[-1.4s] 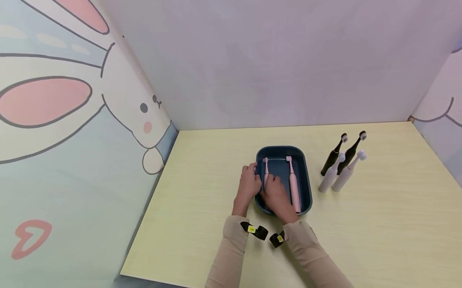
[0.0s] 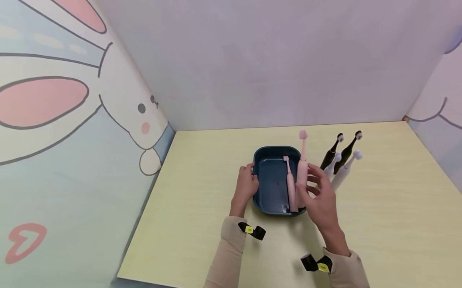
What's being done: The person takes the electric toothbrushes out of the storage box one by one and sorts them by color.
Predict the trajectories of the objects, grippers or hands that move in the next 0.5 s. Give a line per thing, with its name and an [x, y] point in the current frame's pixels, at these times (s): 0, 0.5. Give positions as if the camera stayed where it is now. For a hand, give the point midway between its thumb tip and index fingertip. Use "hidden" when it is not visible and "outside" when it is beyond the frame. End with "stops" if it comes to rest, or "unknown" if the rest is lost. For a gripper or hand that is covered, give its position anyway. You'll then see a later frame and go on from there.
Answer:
pink electric toothbrush: [302, 171] [331, 179]
right hand: [305, 175] [334, 185]

